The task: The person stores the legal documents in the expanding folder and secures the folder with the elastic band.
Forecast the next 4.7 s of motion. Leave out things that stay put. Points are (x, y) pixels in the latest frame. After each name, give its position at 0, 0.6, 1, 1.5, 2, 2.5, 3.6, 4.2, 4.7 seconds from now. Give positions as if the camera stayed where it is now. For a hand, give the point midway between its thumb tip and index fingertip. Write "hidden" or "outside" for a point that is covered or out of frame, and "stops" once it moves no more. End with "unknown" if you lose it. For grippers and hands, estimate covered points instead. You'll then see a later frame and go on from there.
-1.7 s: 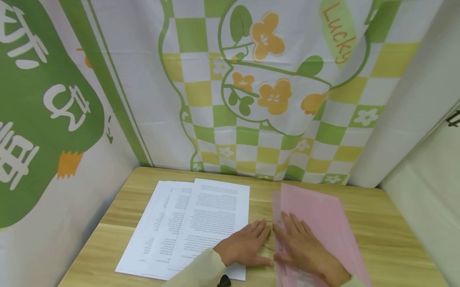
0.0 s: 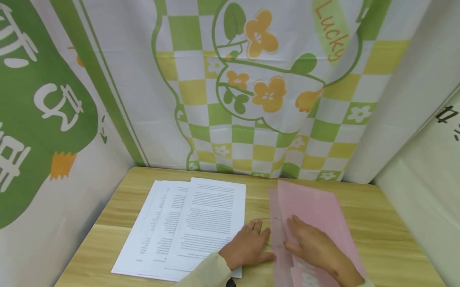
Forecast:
left hand: (275, 241) (273, 243) (277, 243) (279, 244) (277, 243) (275, 241) (220, 222) (190, 218) (190, 220)
right hand: (289, 229) (296, 227) (304, 223) (312, 224) (323, 222) (325, 219) stops

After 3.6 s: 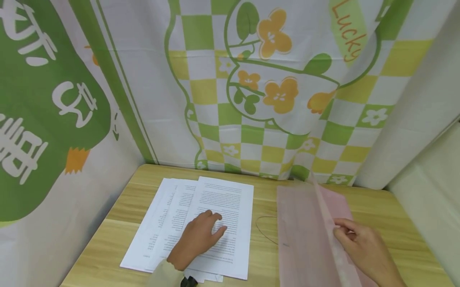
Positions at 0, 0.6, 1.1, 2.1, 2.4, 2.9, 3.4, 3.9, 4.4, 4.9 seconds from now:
left hand: (227, 222) (197, 216) (197, 218) (199, 216) (201, 218) (200, 217) (198, 215) (200, 213) stops

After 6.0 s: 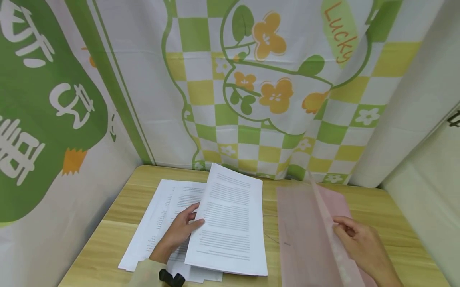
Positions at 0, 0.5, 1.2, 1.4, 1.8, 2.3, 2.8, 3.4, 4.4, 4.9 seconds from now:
white printed document: (230, 220) (242, 224) (250, 226) (251, 227) (254, 225) (257, 224) (262, 224) (265, 224) (274, 229) (276, 232)
left hand: (207, 210) (219, 209) (226, 209) (228, 208) (232, 207) (234, 207) (239, 207) (241, 205) (251, 214) (252, 219)

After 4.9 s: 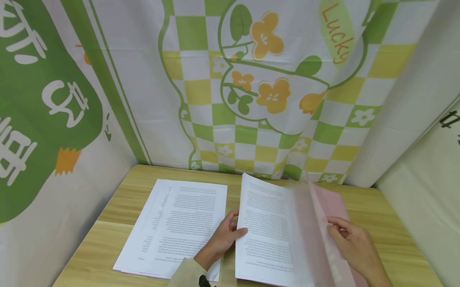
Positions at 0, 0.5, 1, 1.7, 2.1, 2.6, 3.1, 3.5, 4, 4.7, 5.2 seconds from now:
white printed document: (273, 231) (274, 231) (269, 227) (280, 230) (282, 233) (288, 233) (294, 233) (299, 234) (306, 236) (309, 236) (313, 236)
left hand: (249, 219) (250, 218) (248, 215) (255, 214) (252, 215) (258, 217) (264, 216) (269, 217) (276, 219) (283, 222) (287, 226)

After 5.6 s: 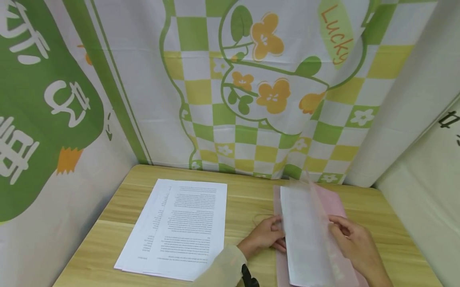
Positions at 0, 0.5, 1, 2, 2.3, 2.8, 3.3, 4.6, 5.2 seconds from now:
left hand: (287, 224) (285, 227) (275, 225) (199, 215) (185, 218) (177, 220) (173, 219) (180, 219) (181, 218)

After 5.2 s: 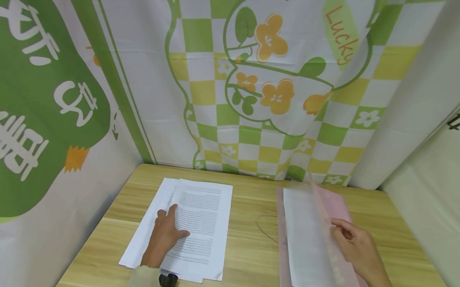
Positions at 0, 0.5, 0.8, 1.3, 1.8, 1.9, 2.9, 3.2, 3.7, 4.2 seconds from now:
white printed document: (195, 229) (194, 228) (193, 227) (197, 228) (203, 227) (204, 226) (219, 220) (230, 223) (244, 225) (250, 225)
left hand: (185, 217) (182, 213) (179, 211) (175, 209) (182, 216) (183, 216) (197, 212) (207, 213) (221, 214) (227, 214)

